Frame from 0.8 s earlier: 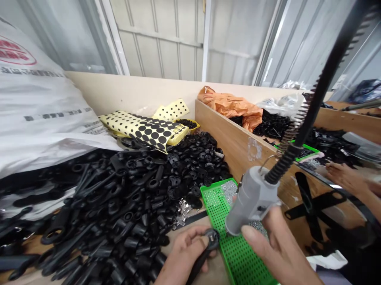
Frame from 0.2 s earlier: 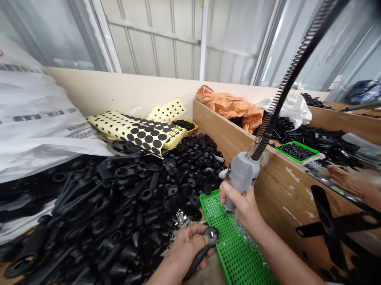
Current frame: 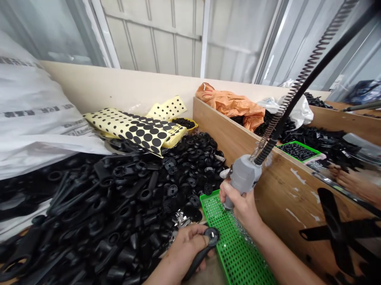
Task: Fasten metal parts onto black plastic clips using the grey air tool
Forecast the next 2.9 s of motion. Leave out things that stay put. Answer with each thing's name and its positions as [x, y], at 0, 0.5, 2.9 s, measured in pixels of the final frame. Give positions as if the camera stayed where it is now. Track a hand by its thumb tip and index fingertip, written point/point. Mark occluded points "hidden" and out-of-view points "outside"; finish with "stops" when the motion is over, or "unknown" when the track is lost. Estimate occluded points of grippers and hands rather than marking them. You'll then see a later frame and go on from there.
grey air tool: [242, 180] [244, 182] [286, 184]
right hand: [223, 183]/[225, 191] [223, 184]/[226, 192] [243, 203]/[237, 218]

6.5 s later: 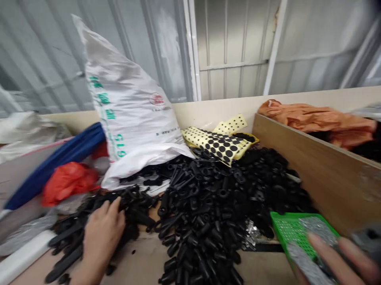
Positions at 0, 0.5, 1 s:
left hand: [121, 209]/[122, 199] [242, 231]/[244, 237] [262, 245]/[263, 248]

